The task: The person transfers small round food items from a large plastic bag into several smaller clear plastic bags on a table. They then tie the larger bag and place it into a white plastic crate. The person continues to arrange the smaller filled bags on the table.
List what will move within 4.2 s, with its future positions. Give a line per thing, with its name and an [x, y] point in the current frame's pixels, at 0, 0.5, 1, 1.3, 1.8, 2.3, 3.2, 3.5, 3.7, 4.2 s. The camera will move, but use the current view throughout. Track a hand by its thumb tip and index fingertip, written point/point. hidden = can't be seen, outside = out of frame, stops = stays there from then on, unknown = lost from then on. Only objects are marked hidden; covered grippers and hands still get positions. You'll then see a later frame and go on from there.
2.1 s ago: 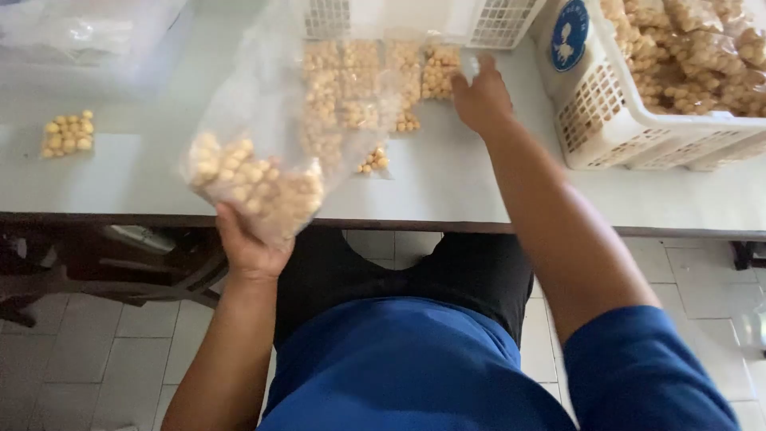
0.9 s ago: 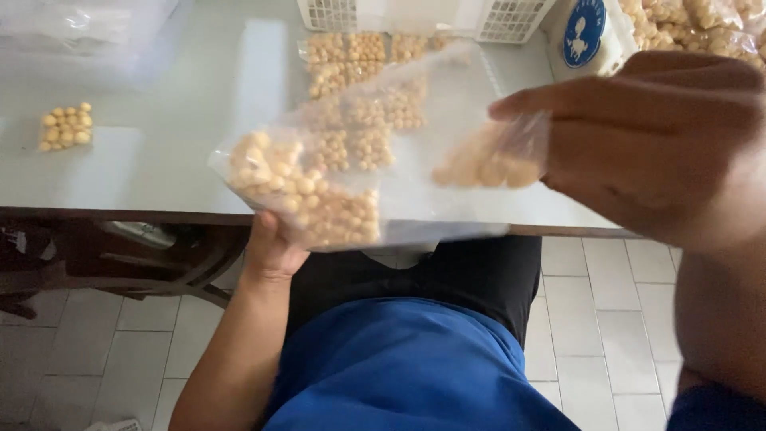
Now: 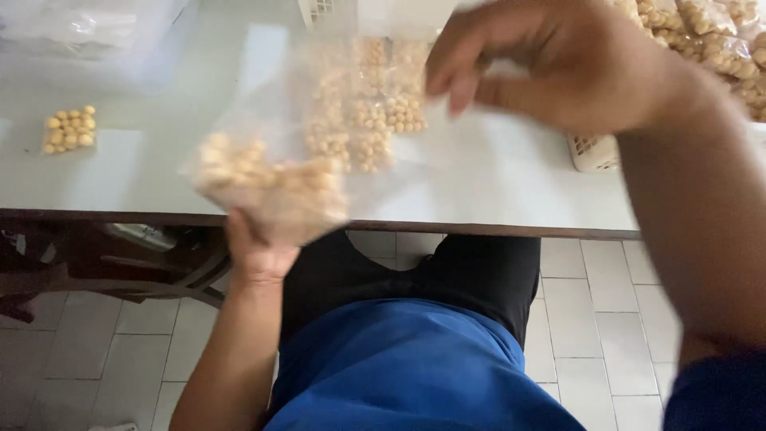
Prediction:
large clear plastic bag: [293, 162] [277, 160] [310, 149] [348, 173] [366, 175] [342, 171] [301, 160] [317, 156] [317, 159] [322, 160]
small packet of snack balls: [372, 150] [374, 151] [517, 50] [474, 153] [375, 174] hidden hidden hidden hidden hidden
small packet of snack balls: [407, 115] [407, 115] [407, 115] [407, 115] [407, 115] [407, 115] [421, 122] [427, 122] [429, 129] [538, 67]
left hand: [231, 212]/[266, 170] [207, 207]/[236, 167] [242, 211]/[265, 157] [273, 214]/[305, 154] [293, 221]/[323, 158] [278, 214]/[320, 169] [214, 202]/[255, 175] [239, 198]/[270, 165] [240, 201]/[268, 164] [255, 210]/[283, 163]
right hand: [460, 96]/[451, 100] [381, 150]/[392, 162] [528, 78]/[556, 69] [499, 132]/[507, 135] [396, 169]/[380, 159] [445, 167]/[411, 146] [446, 115]/[449, 115] [437, 122]/[448, 113] [432, 135]/[450, 125] [555, 90]/[535, 34]

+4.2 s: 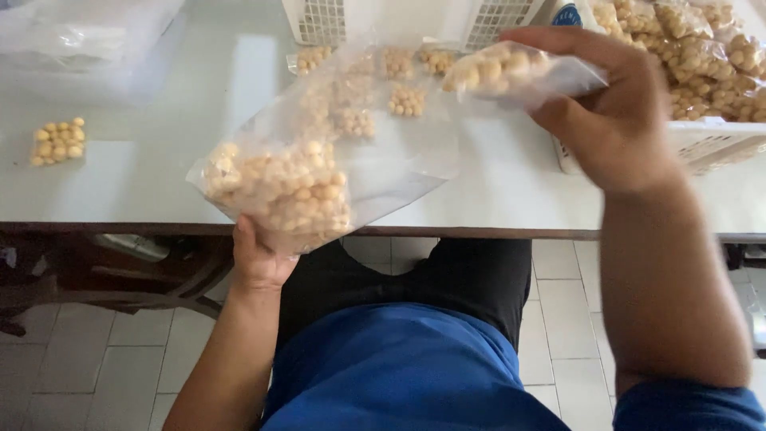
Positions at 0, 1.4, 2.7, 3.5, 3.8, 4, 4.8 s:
large clear plastic bag: [309, 168] [361, 203] [369, 212] [244, 154] [243, 144] [247, 140] [313, 179]
small packet of snack balls: [512, 73] [325, 193] hidden hidden hidden hidden hidden
small packet of snack balls: [406, 101] [406, 101] [406, 101] [406, 101] [406, 101] [396, 109] [436, 148]
left hand: [243, 218]/[270, 172] [278, 223]/[327, 203] [295, 236]/[347, 212] [203, 191]/[245, 158] [185, 198]/[210, 142] [185, 202]/[215, 152] [246, 222]/[278, 171]
right hand: [530, 95]/[509, 42] [368, 206]/[359, 180] [376, 225]/[332, 188] outside/[463, 7] [406, 97]/[432, 87] [401, 112]/[417, 110] [481, 184]/[461, 144]

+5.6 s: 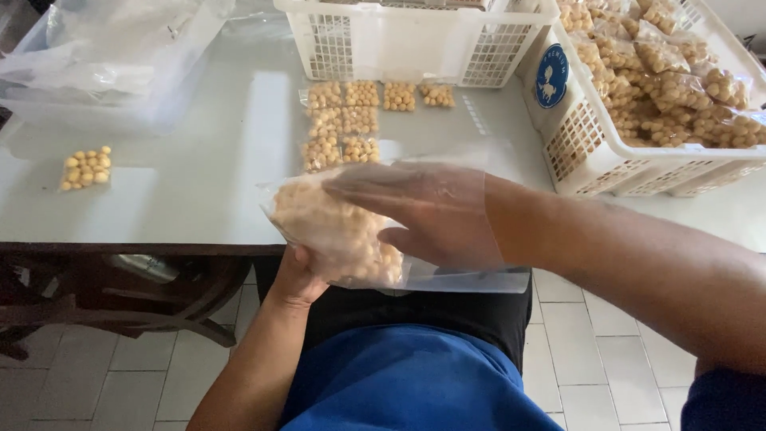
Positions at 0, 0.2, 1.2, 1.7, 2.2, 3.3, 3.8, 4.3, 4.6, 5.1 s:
large clear plastic bag: [371, 227] [375, 233] [287, 195] [303, 197] [328, 205] [379, 243] [393, 247] [399, 244] [404, 246] [359, 211]
small packet of snack balls: [437, 95] [437, 95] [433, 94] [442, 95] [447, 192] [374, 210] [381, 210] [378, 208] [382, 210] hidden
left hand: [297, 243]/[334, 198] [297, 246]/[335, 204] [230, 244]/[258, 199] [238, 243]/[266, 196] [264, 247]/[295, 202] [311, 267]/[345, 223] [331, 273]/[365, 229] [333, 275]/[377, 225] [347, 275]/[379, 230] [298, 253]/[333, 216]
right hand: [387, 237]/[331, 189] [388, 241]/[331, 198] [427, 119]/[434, 82] [457, 93]/[459, 84] [530, 226]/[469, 164] [399, 231]/[382, 202] [424, 230]/[382, 201] [434, 249]/[378, 210] [442, 262]/[390, 226] [490, 272]/[485, 273]

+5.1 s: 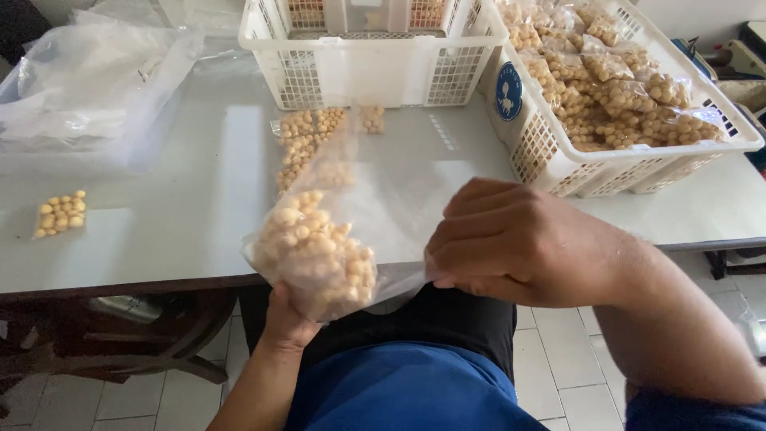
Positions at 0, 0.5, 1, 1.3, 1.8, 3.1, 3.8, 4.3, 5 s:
large clear plastic bag: [329, 233] [221, 218] [210, 203] [225, 208] [292, 224] [230, 217] [271, 225] [320, 233] [219, 220]
small packet of snack balls: [296, 210] [296, 210] [297, 218] [346, 249] [481, 161] hidden hidden hidden hidden
small packet of snack balls: [335, 175] [335, 175] [335, 175] [335, 175] [335, 175] [335, 175] [410, 245] [399, 224] hidden
left hand: [276, 280]/[311, 239] [183, 265]/[215, 225] [162, 267]/[198, 225] [173, 264]/[207, 233] [245, 279]/[272, 232] [164, 281]/[208, 231] [203, 270]/[239, 232] [265, 265]/[289, 230] [178, 297]/[205, 225]
right hand: [441, 282]/[441, 283] [401, 180]/[396, 179] [302, 267]/[294, 228] [353, 281]/[345, 251] [508, 165]/[512, 155] [345, 195]/[341, 161] [415, 247]/[409, 239] [423, 229]/[413, 217] [352, 136]/[343, 135]

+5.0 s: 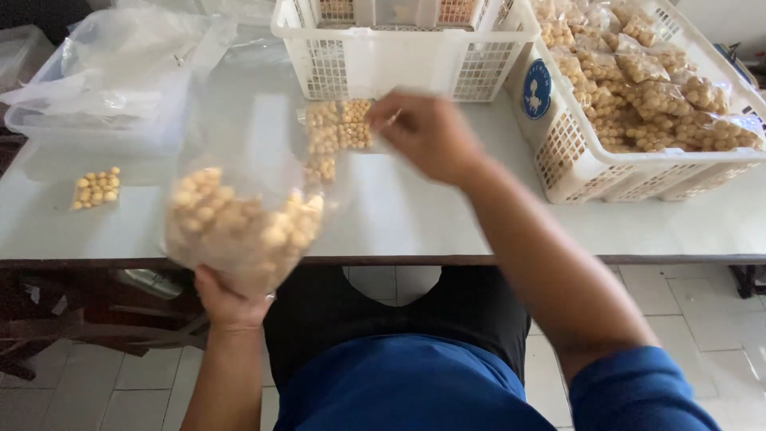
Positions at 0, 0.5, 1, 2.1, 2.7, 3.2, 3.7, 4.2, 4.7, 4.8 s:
large clear plastic bag: [245, 201] [258, 221] [299, 205] [326, 218] [327, 219] [242, 212] [250, 220] [266, 222] [313, 232] [319, 233]
small packet of snack balls: [320, 169] [355, 196] [418, 241] [481, 161] hidden hidden hidden hidden hidden hidden
small packet of snack balls: [356, 135] [356, 135] [356, 135] [356, 135] [356, 135] [354, 136] [371, 183] [447, 233] [391, 191] [360, 221]
left hand: [204, 272]/[231, 205] [211, 269]/[235, 223] [234, 241]/[270, 218] [274, 258]/[304, 212] [267, 261]/[299, 222] [175, 260]/[214, 225] [186, 261]/[218, 229] [204, 259]/[237, 234] [257, 264]/[281, 230] [258, 274]/[286, 232]
right hand: [378, 126]/[369, 124] [355, 231]/[352, 193] [423, 256]/[418, 237] [503, 169]/[492, 140] [400, 211]/[392, 207] [369, 164]/[363, 141] [371, 233]/[370, 193] [452, 237]/[450, 232] [404, 197]/[406, 184] [385, 197]/[386, 213]

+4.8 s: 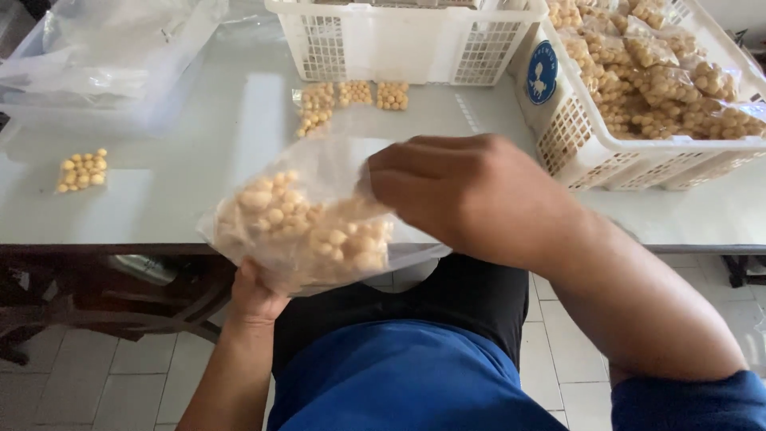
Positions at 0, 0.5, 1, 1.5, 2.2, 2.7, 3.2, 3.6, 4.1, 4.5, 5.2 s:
large clear plastic bag: [314, 219] [283, 206] [241, 198] [238, 192] [268, 197] [325, 218] [252, 216] [238, 223] [244, 214] [255, 213] [271, 215]
small packet of snack balls: [393, 96] [393, 96] [390, 96] [409, 146] [426, 228] [354, 175] hidden hidden hidden hidden hidden
small packet of snack balls: [315, 123] [315, 123] [315, 123] [315, 123] [315, 123] [315, 123] [315, 123] [315, 124] [391, 183] [422, 198] [426, 230]
left hand: [251, 261]/[279, 218] [225, 254]/[256, 212] [173, 246]/[211, 209] [175, 238]/[209, 206] [202, 229]/[239, 209] [261, 255]/[290, 217] [188, 261]/[228, 207] [160, 275]/[197, 224] [182, 258]/[210, 228] [192, 259]/[229, 230] [204, 256]/[241, 234]
right hand: [383, 182]/[384, 199] [388, 149]/[371, 132] [406, 122]/[401, 81] [410, 163]/[414, 144] [433, 230]/[439, 237] [366, 179]/[366, 167] [343, 68]/[327, 68] [322, 160]/[309, 121] [389, 226]/[382, 181] [408, 236]/[408, 197] [420, 250]/[409, 223]

